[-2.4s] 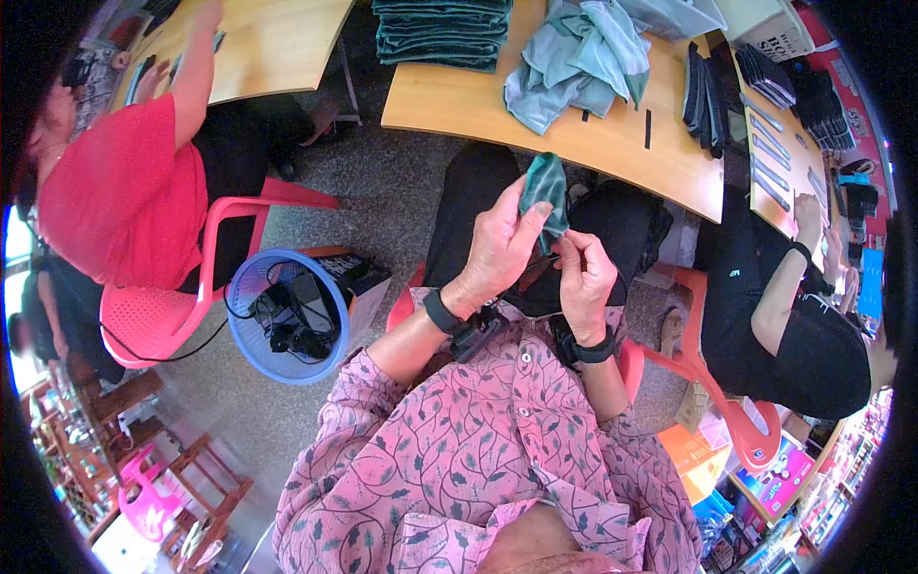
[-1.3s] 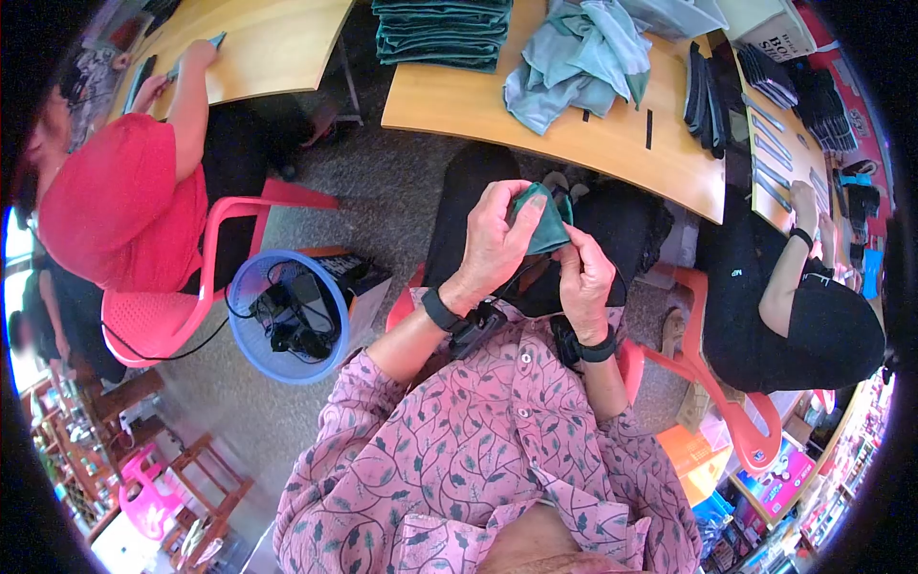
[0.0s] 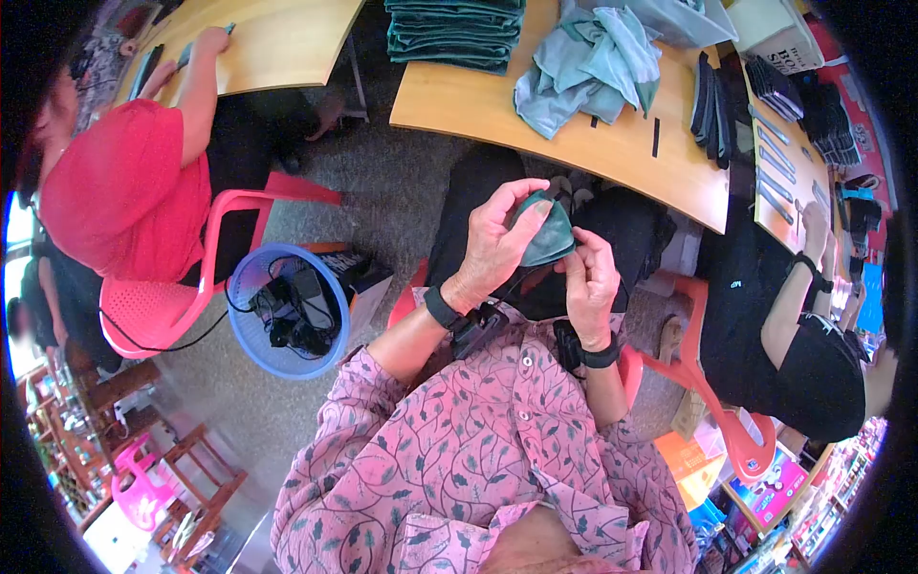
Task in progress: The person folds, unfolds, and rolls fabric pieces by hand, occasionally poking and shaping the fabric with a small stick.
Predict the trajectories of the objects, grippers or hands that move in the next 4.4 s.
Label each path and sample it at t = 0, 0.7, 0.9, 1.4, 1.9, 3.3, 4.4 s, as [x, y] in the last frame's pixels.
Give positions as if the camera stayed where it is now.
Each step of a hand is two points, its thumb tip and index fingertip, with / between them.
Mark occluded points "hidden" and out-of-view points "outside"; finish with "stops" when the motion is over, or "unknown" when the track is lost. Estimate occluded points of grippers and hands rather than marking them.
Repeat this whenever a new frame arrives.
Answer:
dark green velvet fabric piece: [548, 234] [550, 234] [547, 232] [553, 237] [551, 237] [544, 231] [513, 212]
left hand: [543, 206]/[543, 187] [544, 206]/[554, 204] [543, 205]/[550, 193] [561, 224]/[566, 209] [551, 213]/[556, 199] [531, 195]/[545, 191] [496, 163]/[498, 149]

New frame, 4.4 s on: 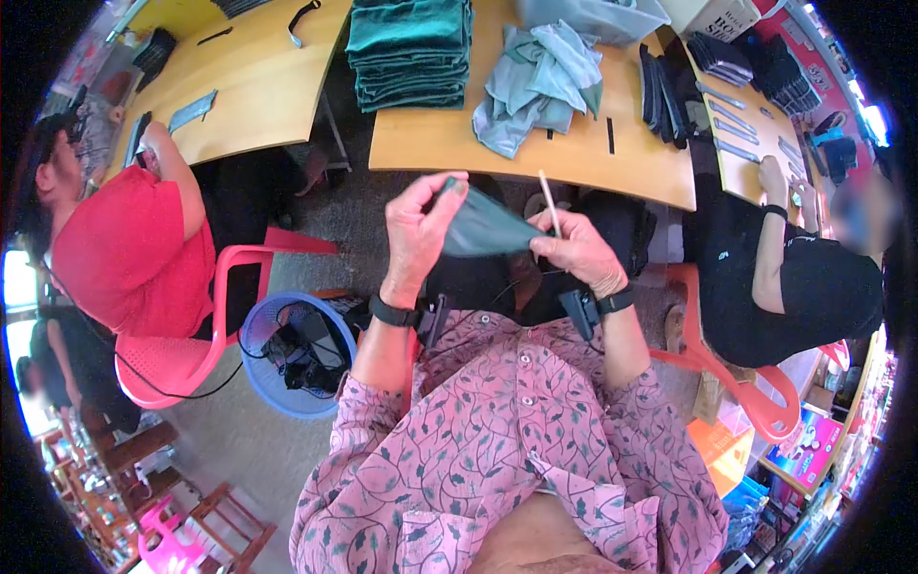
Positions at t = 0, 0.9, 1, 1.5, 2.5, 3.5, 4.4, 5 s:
dark green velvet fabric piece: [485, 227] [451, 121] [437, 88] [415, 26] [405, 33] [404, 23] [401, 34] [401, 34]
thin wooden stick: [551, 205] [550, 91] [533, 43] outside [573, 177] [594, 219] stops
left hand: [461, 186]/[461, 175] [381, 69]/[382, 78] [363, 42]/[365, 55] outside/[346, 17] [479, 50]/[466, 19] [449, 24]/[396, 3] [565, 62]/[579, 52] [541, 36]/[541, 39]
right hand: [533, 243]/[536, 237] [525, 110]/[525, 111] [504, 70]/[507, 77] outside/[470, 6] [548, 201]/[544, 201] [570, 240]/[566, 238] stops

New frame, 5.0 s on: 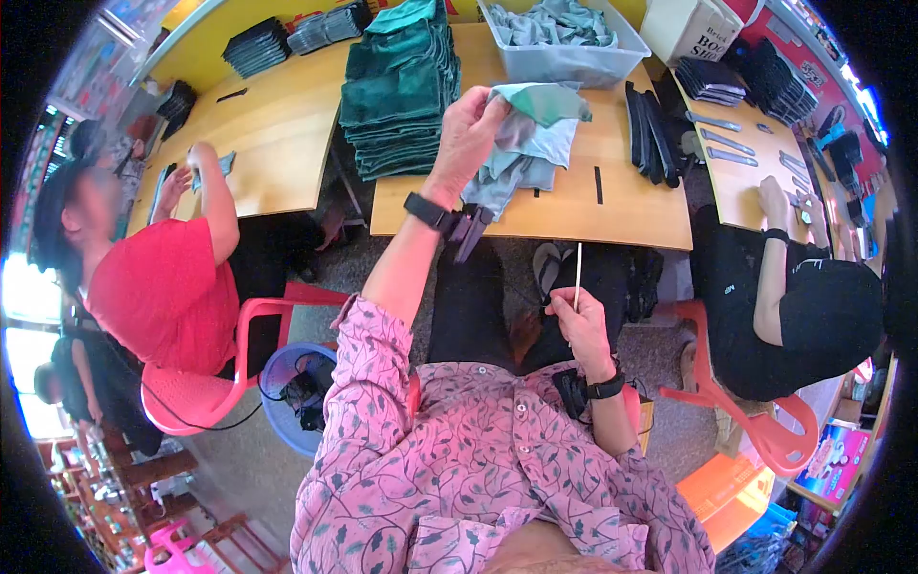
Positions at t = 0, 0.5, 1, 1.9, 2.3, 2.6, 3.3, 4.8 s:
green fabric piece with pale blue reverse: [542, 103] [523, 247] [539, 273] [513, 271] [497, 284] [497, 311] [543, 275] [512, 254]
thin wooden stick: [578, 277] [599, 224] [632, 236] [620, 247] [587, 252] [525, 272] [596, 247] [545, 263]
left hand: [506, 101]/[509, 103] [504, 213]/[518, 214] [513, 277]/[514, 263] [463, 244]/[470, 243] [479, 256]/[485, 259] [503, 271]/[510, 276] [525, 288]/[523, 291] [517, 280]/[522, 283]
right hand: [556, 296]/[553, 293] [589, 245]/[571, 232] [603, 242]/[595, 240] [588, 253]/[585, 243] [558, 278]/[563, 259] [509, 308]/[509, 283] [567, 256]/[563, 265] [532, 286]/[535, 287]

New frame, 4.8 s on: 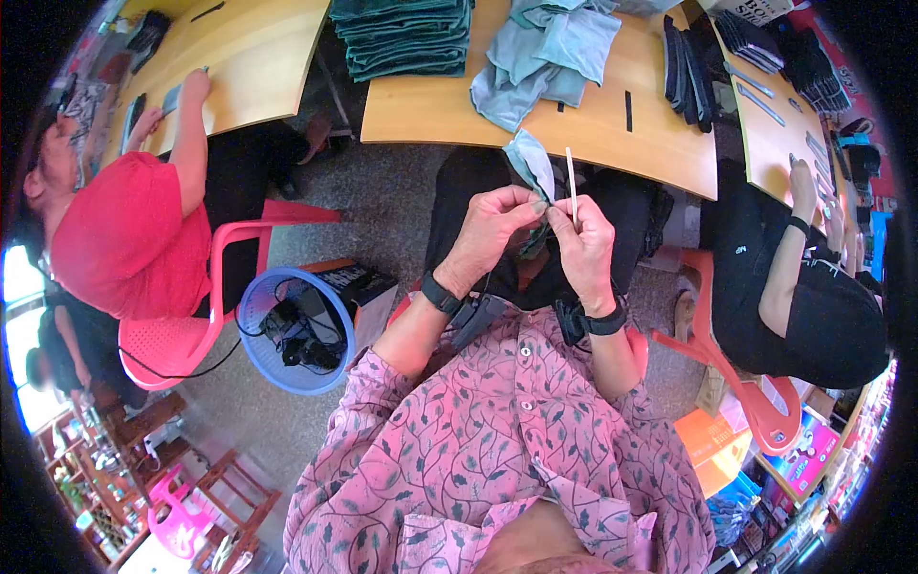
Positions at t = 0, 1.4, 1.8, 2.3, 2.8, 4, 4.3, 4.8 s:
green fabric piece with pale blue reverse: [532, 172] [514, 192] [515, 203] [507, 192] [518, 197] [496, 195] [493, 191] [525, 201]
thin wooden stick: [572, 187] [598, 139] [588, 109] stops
left hand: [537, 203]/[541, 206] [497, 182]/[490, 178] [508, 195]/[511, 186] [494, 190]/[499, 164] [516, 200]/[514, 182] [510, 193]/[501, 180] [509, 196]/[500, 179] [523, 206]/[529, 193]
right hand: [552, 211]/[556, 212] [581, 165]/[587, 144] [582, 131]/[591, 109] [574, 152]/[578, 137] [536, 181]/[539, 156] [495, 229]/[497, 227] [488, 226]/[499, 216] [547, 192]/[546, 198]

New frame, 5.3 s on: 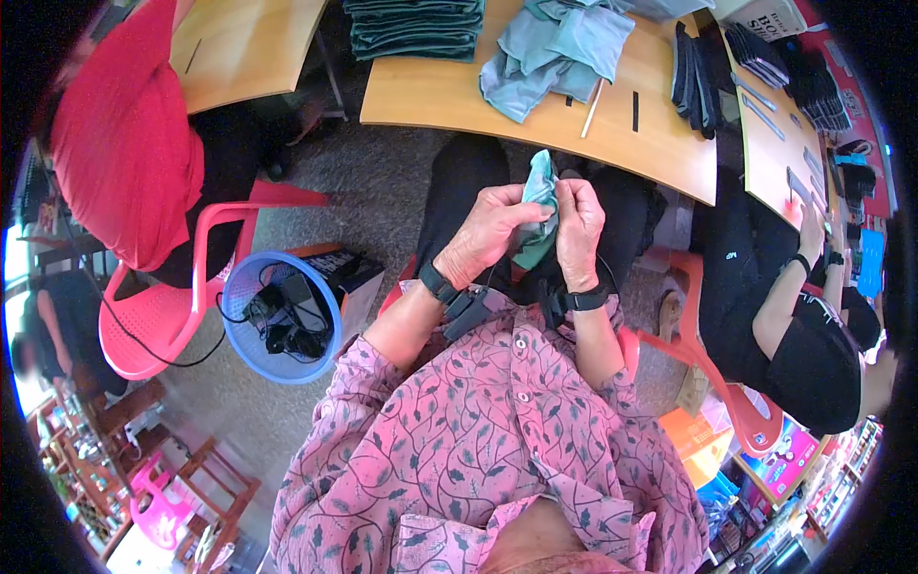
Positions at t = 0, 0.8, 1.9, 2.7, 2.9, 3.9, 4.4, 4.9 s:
green fabric piece with pale blue reverse: [538, 204] [546, 232] [545, 204] [552, 185] [553, 188] [550, 213] [544, 212] [528, 206]
left hand: [541, 209]/[551, 202] [542, 213]/[559, 207] [553, 224]/[553, 227] [557, 210]/[545, 204] [549, 205]/[546, 200] [530, 206]/[545, 188] [530, 202]/[533, 192] [517, 181]/[521, 183]
right hand: [560, 183]/[555, 190] [541, 189]/[535, 188] [575, 198]/[575, 203] [570, 197]/[567, 205] [573, 195]/[564, 203] [574, 195]/[566, 201] [562, 205]/[566, 197] [537, 217]/[537, 211]

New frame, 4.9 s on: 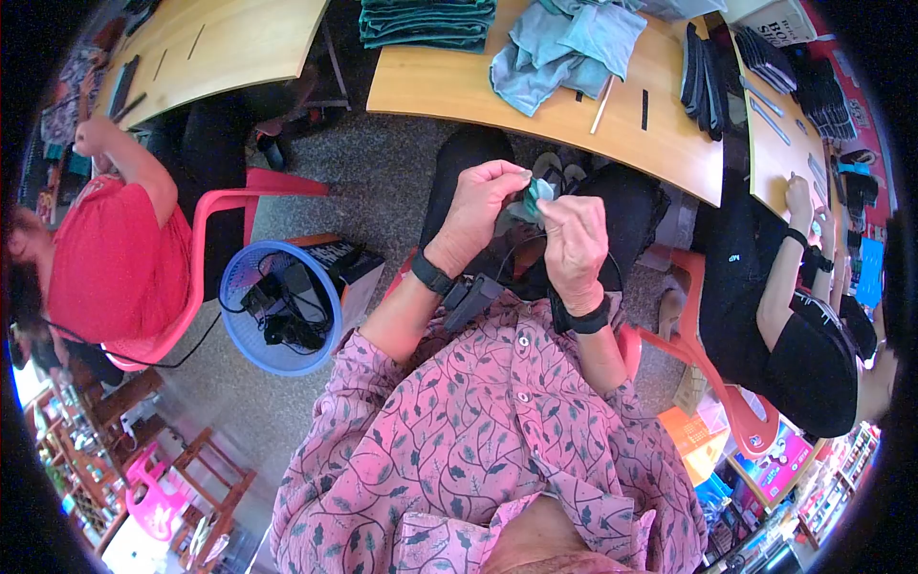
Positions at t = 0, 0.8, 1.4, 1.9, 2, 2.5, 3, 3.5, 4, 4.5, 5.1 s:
green fabric piece with pale blue reverse: [536, 199] [529, 201] [535, 224] [558, 219] [561, 218] [570, 198] [552, 171] [546, 179] [545, 174] [541, 176] [544, 169]
left hand: [526, 174]/[530, 176] [524, 171]/[523, 176] [543, 192]/[543, 193] [554, 216]/[562, 199] [553, 215]/[560, 202] [542, 202]/[542, 195] [535, 175]/[535, 168] [540, 189]/[538, 194] [535, 182]/[524, 179] [528, 175]/[518, 174] [539, 185]/[530, 179]
right hand: [546, 211]/[547, 205] [563, 219]/[553, 189] [559, 208]/[562, 201] [581, 194]/[581, 198] [580, 195]/[580, 198] [596, 185]/[589, 185] [565, 196]/[566, 189] [571, 194]/[571, 191] [562, 199]/[572, 181] [553, 215]/[562, 219] [548, 199]/[558, 197]

